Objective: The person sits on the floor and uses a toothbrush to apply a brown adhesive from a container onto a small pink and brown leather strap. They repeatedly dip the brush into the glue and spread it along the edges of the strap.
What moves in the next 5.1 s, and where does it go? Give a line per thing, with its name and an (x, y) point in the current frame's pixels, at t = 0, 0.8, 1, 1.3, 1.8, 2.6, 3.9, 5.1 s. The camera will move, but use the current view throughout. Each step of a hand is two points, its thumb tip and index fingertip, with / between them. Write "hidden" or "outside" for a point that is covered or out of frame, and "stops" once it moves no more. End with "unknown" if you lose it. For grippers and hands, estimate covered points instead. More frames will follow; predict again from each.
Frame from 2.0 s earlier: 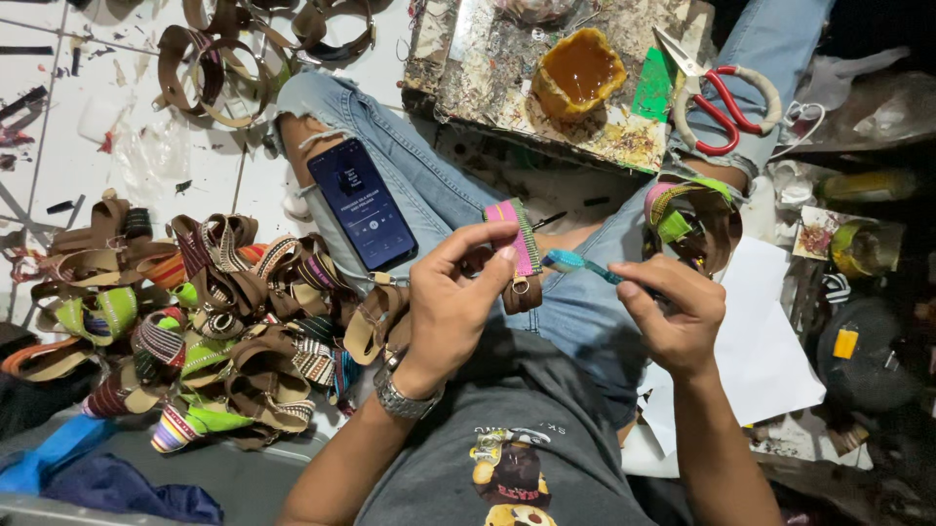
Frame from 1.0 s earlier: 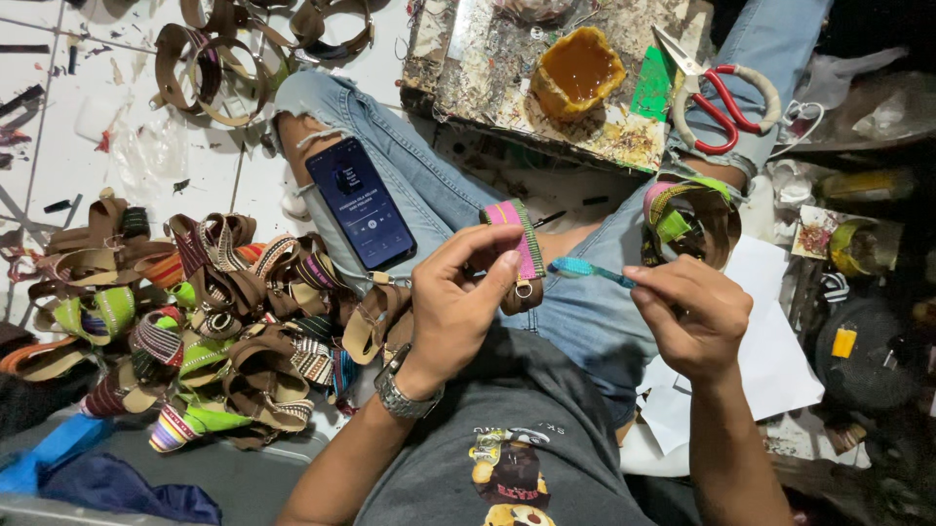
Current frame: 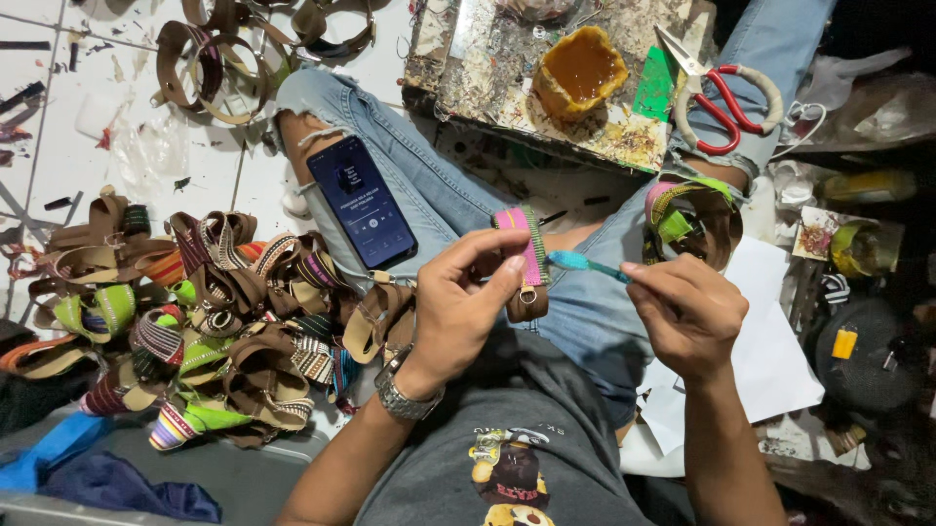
pink and brown leather strap: (521, 262) (541, 268) (539, 266) (533, 262) (564, 282) (536, 273) (533, 281) (530, 240)
teal toothbrush: (604, 269) (621, 246) (613, 256) (615, 305) (630, 235) (607, 284) (605, 273) (600, 286)
left hand: (522, 260)/(526, 231) (542, 305)/(528, 213) (540, 303)/(524, 210) (535, 297)/(517, 204) (557, 322)/(566, 254) (524, 272)/(504, 200) (527, 273)/(501, 204) (525, 257)/(478, 192)
right hand: (625, 276)/(624, 269) (643, 259)/(639, 246) (635, 268)/(632, 254) (638, 306)/(630, 297) (666, 242)/(568, 241) (631, 291)/(558, 294) (618, 281)/(612, 258) (565, 320)/(533, 288)

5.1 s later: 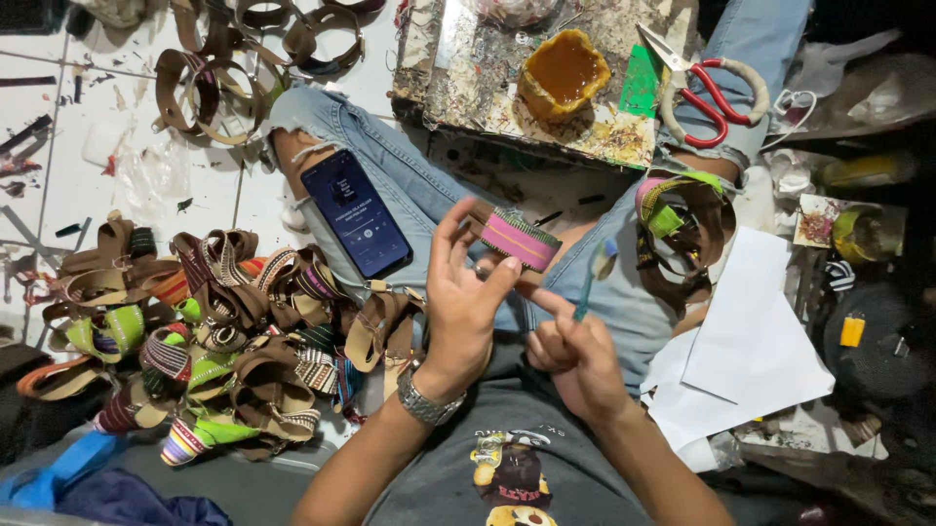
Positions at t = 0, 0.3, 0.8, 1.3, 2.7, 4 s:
pink and brown leather strap: (518, 241) (546, 242) (534, 274) (545, 271) (509, 255) (508, 261)
teal toothbrush: (591, 283) (658, 239) (555, 297) (544, 307) (615, 99) (612, 126)
left hand: (513, 258)/(464, 197) (512, 264)/(496, 221) (498, 245)/(485, 198) (538, 278)/(510, 203) (504, 245)/(478, 198) (505, 244)/(489, 205)
right hand: (558, 319)/(526, 289) (599, 254)/(587, 276) (532, 313)/(540, 320) (533, 315)/(536, 312) (640, 133)/(637, 112) (636, 153)/(631, 136)

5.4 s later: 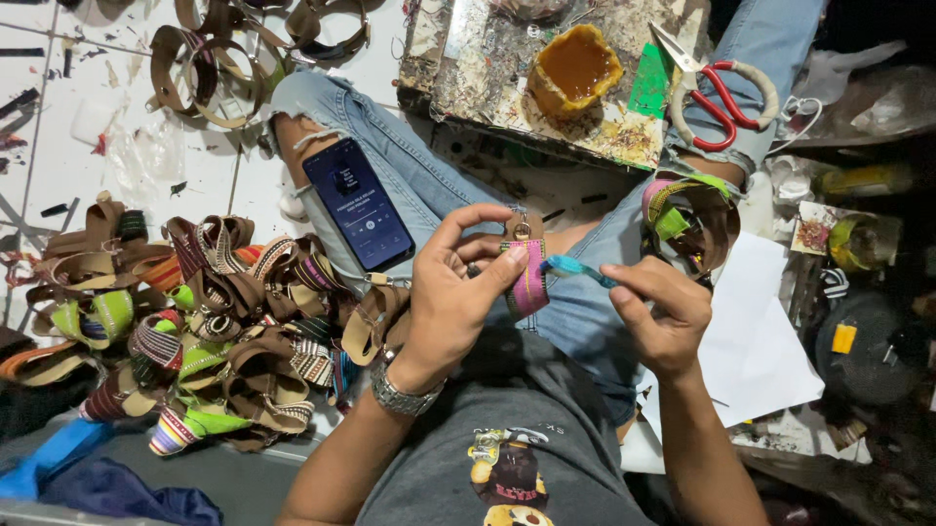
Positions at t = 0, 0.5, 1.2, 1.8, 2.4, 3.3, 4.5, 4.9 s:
pink and brown leather strap: (526, 267) (526, 268) (527, 269) (523, 270) (523, 271) (522, 272) (518, 250) (517, 246)
teal toothbrush: (597, 275) (604, 288) (604, 262) (597, 290) (602, 283) (600, 298) (629, 170) (628, 85)
left hand: (522, 251)/(504, 208) (517, 249)/(502, 209) (522, 251)/(506, 211) (512, 246)/(498, 210) (520, 251)/(502, 211) (512, 245)/(496, 210) (517, 258)/(500, 214) (521, 253)/(520, 224)
right hand: (611, 285)/(604, 267) (621, 298)/(612, 281) (628, 275)/(622, 259) (609, 298)/(599, 284) (631, 288)/(623, 277) (620, 304)/(611, 292) (652, 215)/(640, 189) (651, 119)/(650, 108)

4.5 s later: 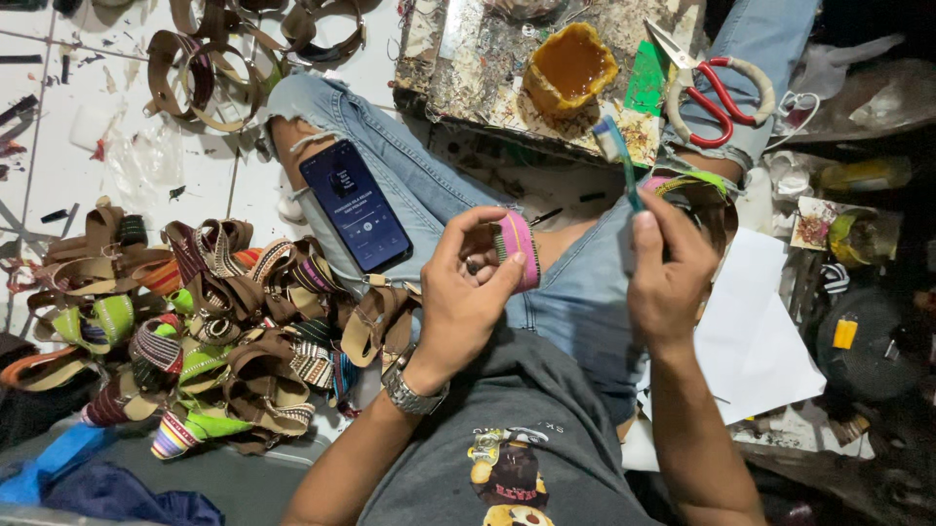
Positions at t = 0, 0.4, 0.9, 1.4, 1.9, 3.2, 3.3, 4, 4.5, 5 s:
teal toothbrush: (626, 168) (624, 82) (601, 82) (618, 129) (584, 260) (585, 264) (585, 268) (600, 269) (620, 274) (569, 251)
left hand: (514, 257)/(497, 213) (518, 253)/(517, 223) (514, 254)/(515, 221) (509, 251)/(500, 207) (526, 264)/(517, 212) (523, 254)/(512, 209) (518, 254)/(507, 207) (518, 251)/(507, 206) (512, 247)/(499, 201) (528, 261)/(515, 213)
right hand: (649, 213)/(637, 187) (647, 116)/(646, 105) (624, 101)/(617, 91) (647, 159)/(644, 147) (600, 271)/(593, 254) (605, 276)/(596, 260) (606, 279)/(597, 264) (625, 273)/(620, 265) (625, 300)/(617, 271) (535, 280)/(540, 272)

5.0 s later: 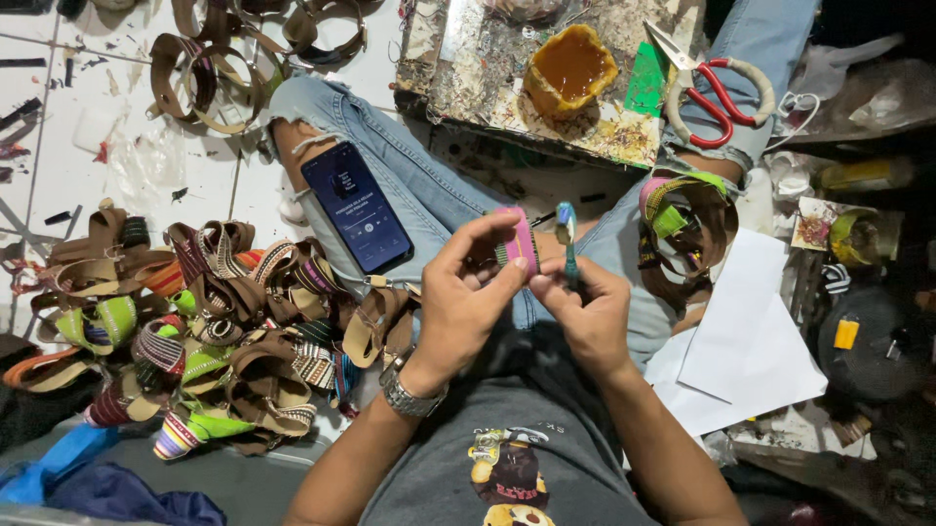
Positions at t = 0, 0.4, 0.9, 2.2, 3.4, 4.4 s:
teal toothbrush: (569, 251) (587, 221) (591, 250) (587, 234) (640, 151) (603, 80)
left hand: (528, 262)/(515, 214) (524, 267)/(515, 215) (520, 267)/(509, 212) (536, 273)/(523, 207) (518, 254)/(526, 233) (505, 250)/(516, 226)
right hand: (535, 280)/(540, 272) (609, 243)/(600, 219) (621, 260)/(613, 246) (549, 265)/(552, 258) (642, 202)/(645, 177) (630, 110)/(618, 92)

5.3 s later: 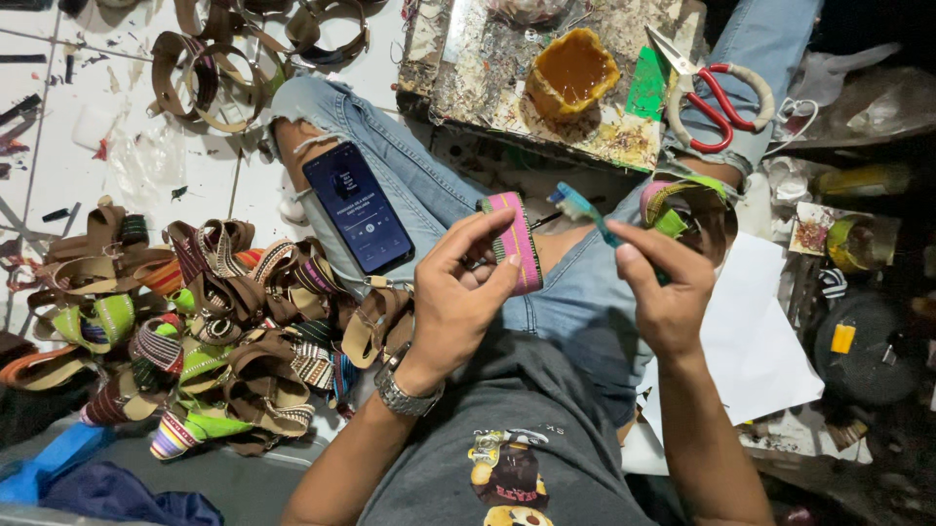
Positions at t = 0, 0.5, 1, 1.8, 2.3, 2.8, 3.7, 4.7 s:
teal toothbrush: (598, 221) (578, 255) (588, 272) (592, 267) (579, 276) (600, 268) (586, 288) (624, 274)
left hand: (516, 258)/(508, 213) (519, 260)/(510, 210) (518, 258)/(509, 209) (520, 260)/(510, 209) (519, 261)/(509, 209) (516, 265)/(507, 216) (520, 267)/(504, 214) (505, 257)/(488, 201)
right hand: (619, 244)/(610, 222) (595, 272)/(587, 253) (608, 286)/(601, 266) (624, 277)/(616, 262) (601, 293)/(589, 274) (623, 286)/(616, 265) (603, 302)/(593, 282) (648, 290)/(633, 276)

